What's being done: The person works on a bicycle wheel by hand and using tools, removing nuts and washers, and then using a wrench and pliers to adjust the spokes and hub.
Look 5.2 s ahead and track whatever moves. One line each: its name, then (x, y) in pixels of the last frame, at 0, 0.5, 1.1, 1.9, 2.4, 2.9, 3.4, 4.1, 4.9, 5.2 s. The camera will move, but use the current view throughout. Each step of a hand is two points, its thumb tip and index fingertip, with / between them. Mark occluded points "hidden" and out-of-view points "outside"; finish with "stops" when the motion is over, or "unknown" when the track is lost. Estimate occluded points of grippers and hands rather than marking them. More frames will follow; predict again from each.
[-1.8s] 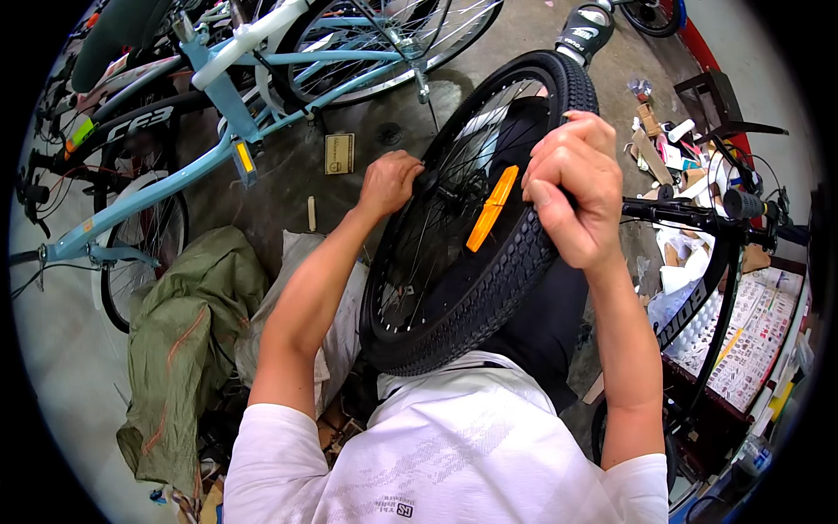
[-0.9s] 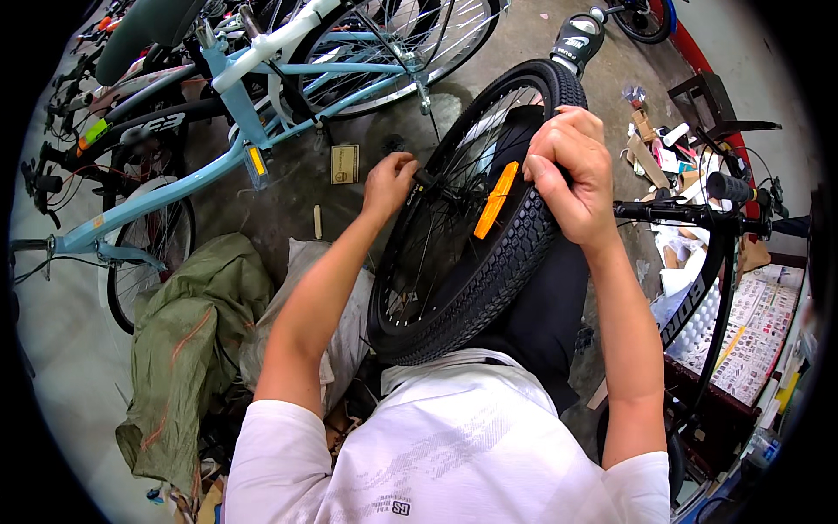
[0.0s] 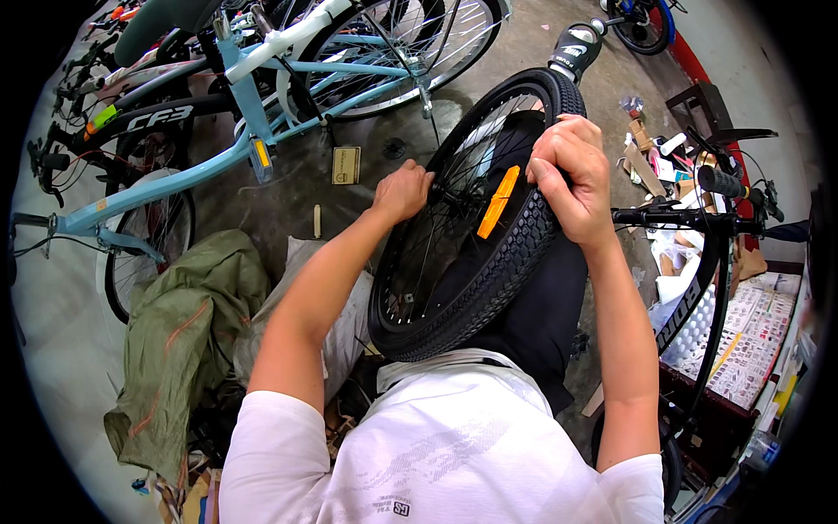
black bicycle wheel with orange reflector: (473, 216) (480, 214) (482, 211) (472, 203) (476, 202) (469, 199) (474, 201) (478, 201) (479, 205) (473, 206)
left hand: (431, 176)/(421, 180) (426, 178)/(428, 176) (423, 172)/(411, 193) (420, 177)/(419, 178) (416, 174)/(415, 178) (411, 173)/(415, 182) (425, 182)/(415, 174) (419, 177)/(415, 178) (402, 179)/(410, 186) (415, 175)/(418, 190)
right hand: (536, 166)/(548, 171) (541, 167)/(553, 172) (534, 174)/(547, 178) (526, 163)/(535, 167) (519, 162)/(526, 169) (513, 164)/(527, 167) (520, 160)/(530, 164) (520, 162)/(530, 167) (530, 160)/(536, 167) (535, 161)/(541, 170)

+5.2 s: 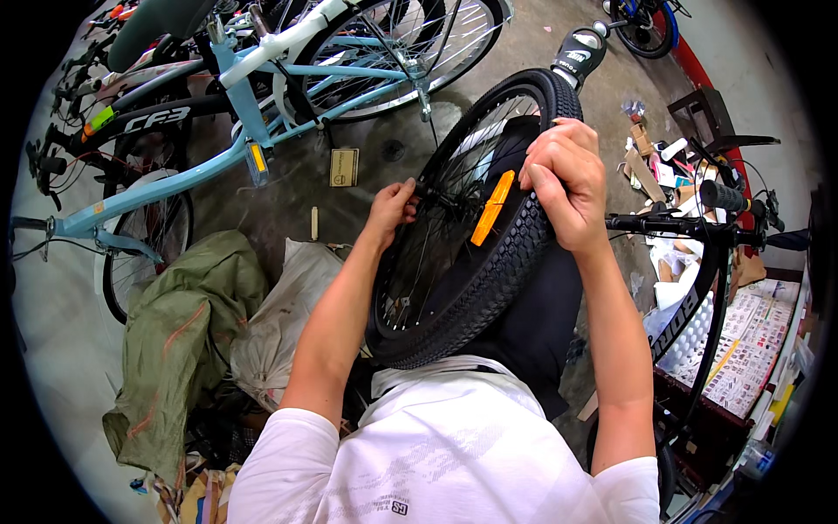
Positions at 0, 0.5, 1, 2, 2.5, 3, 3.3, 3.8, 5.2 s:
black bicycle wheel with orange reflector: (470, 219) (473, 221) (474, 219) (487, 222) (487, 216) (471, 213) (486, 217) (490, 225) (493, 221)
left hand: (412, 179)/(415, 194) (417, 192)/(419, 179) (430, 200)/(415, 198) (428, 198)/(415, 201) (414, 191)/(404, 197) (410, 183)/(410, 176) (423, 189)/(416, 179) (423, 183)/(428, 181) (423, 178)/(421, 182)
right hand: (534, 174)/(540, 182) (541, 173)/(545, 182) (535, 169)/(540, 178) (535, 177)/(542, 184) (535, 178)/(548, 182) (533, 164)/(538, 174) (550, 172)/(553, 183) stops

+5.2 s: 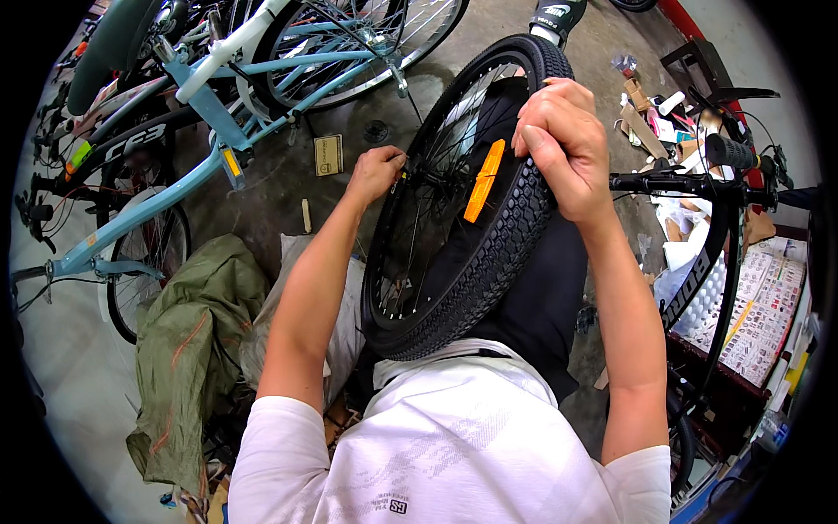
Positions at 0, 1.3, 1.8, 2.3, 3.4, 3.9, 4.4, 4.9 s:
black bicycle wheel with orange reflector: (465, 199) (467, 202) (467, 202) (469, 206) (485, 199) (498, 196) (425, 153) (484, 159)
black plastic axle protector cap: (409, 165) (410, 166) (408, 167) (415, 158) (462, 95) (535, 44) (566, 165) hidden
left hand: (403, 157)/(403, 161) (402, 155)/(406, 161) (405, 156)/(406, 162) (410, 163)/(401, 160) (454, 117)/(440, 104) (478, 240)/(471, 160) (375, 201)/(356, 142) (470, 224)/(457, 166)
right hand: (526, 134)/(533, 148) (530, 131)/(536, 144) (533, 133)/(538, 146) (533, 136)/(539, 150) (500, 153)/(542, 54) (550, 59)/(551, 20) (596, 154)/(580, 153) (558, 100)/(563, 70)

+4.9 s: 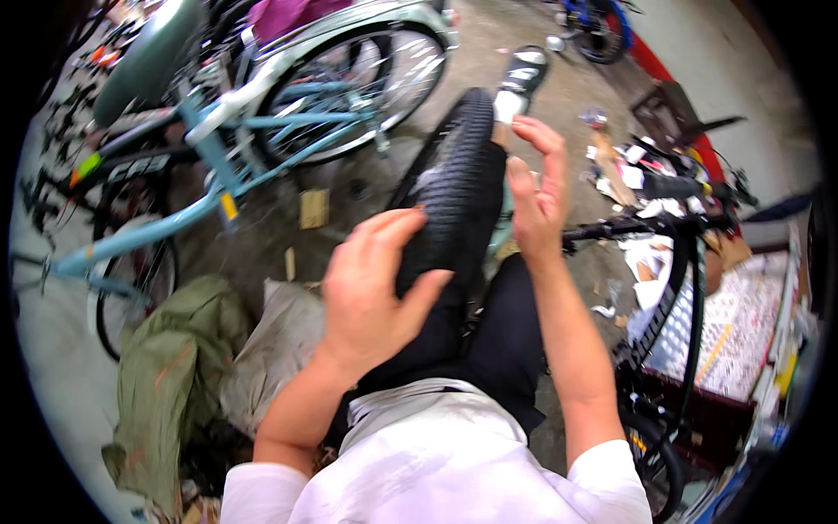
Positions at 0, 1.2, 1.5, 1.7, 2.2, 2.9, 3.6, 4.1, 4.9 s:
black bicycle wheel with orange reflector: (443, 216) (425, 250) stops
left hand: (432, 269)/(420, 222) (369, 213)/(378, 212) (370, 211)/(380, 212) (369, 211)/(379, 211) (369, 211)/(376, 211) (368, 208)/(381, 210) (369, 206)/(383, 209) (369, 208)/(378, 213) (389, 208)/(397, 209)
right hand: (509, 163)/(514, 136) (502, 200)/(506, 212) (502, 200)/(505, 213) (500, 200)/(504, 212) (500, 198)/(504, 210) (501, 197)/(504, 211) (498, 197)/(502, 210) (497, 198)/(502, 211) (491, 198)/(495, 212)

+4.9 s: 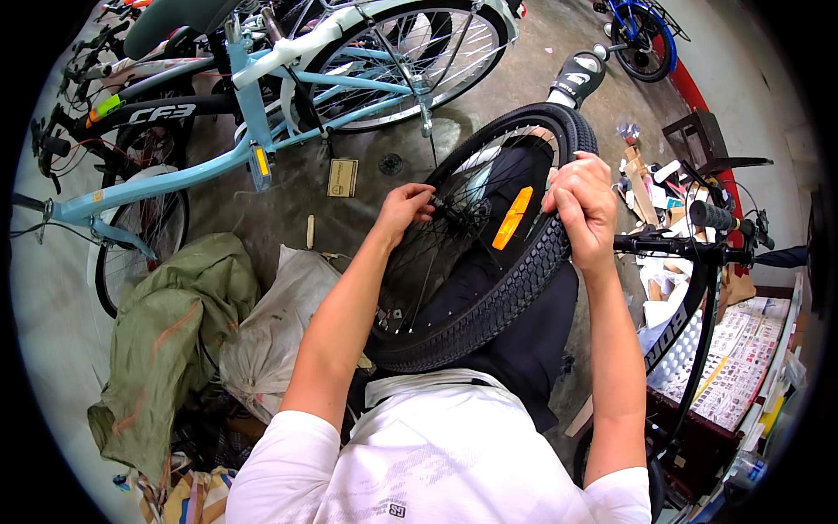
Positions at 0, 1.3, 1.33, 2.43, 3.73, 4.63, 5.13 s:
black bicycle wheel with orange reflector: (479, 236) (479, 229) (478, 229) (473, 227) hidden hidden (477, 177)
metal axle nut and washers: hidden (418, 206) (424, 202) (380, 168) (504, 82) (529, 116) (574, 154)
left hand: (428, 190)/(435, 192) (418, 182)/(427, 193) (419, 184)/(428, 193) (379, 152)/(389, 154) (463, 36)/(519, 61) (495, 38)/(543, 59) (488, 49)/(475, 34)

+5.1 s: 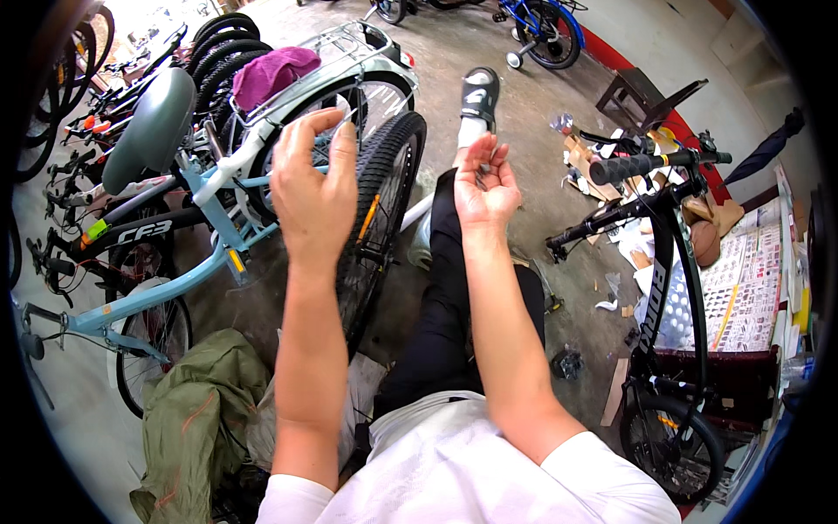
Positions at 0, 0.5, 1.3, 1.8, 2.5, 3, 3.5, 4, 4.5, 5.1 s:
black bicycle wheel with orange reflector: (373, 229) (346, 230) (345, 207) (343, 209) (322, 216) (315, 223) (318, 223) (341, 202) (330, 233) (325, 241)
metal axle nut and washers: (486, 170) (555, 246) (553, 263) hidden hidden hidden hidden hidden hidden hidden
left hand: (344, 130)/(336, 121) (323, 162)/(299, 138) (295, 154)/(275, 132) (283, 160)/(266, 135) (229, 188)/(207, 162) (216, 196)/(191, 167) (220, 192)/(194, 166) (293, 160)/(275, 142) (317, 189)/(288, 164) (329, 195)/(298, 168)
right hand: (495, 161)/(496, 151) (560, 235)/(556, 231) (555, 249)/(551, 249) (541, 250)/(538, 248) (511, 278)/(510, 277) (512, 277)/(512, 272) (514, 280)/(515, 271) (529, 256)/(534, 252) (388, 256)/(388, 258) (377, 264)/(374, 281)

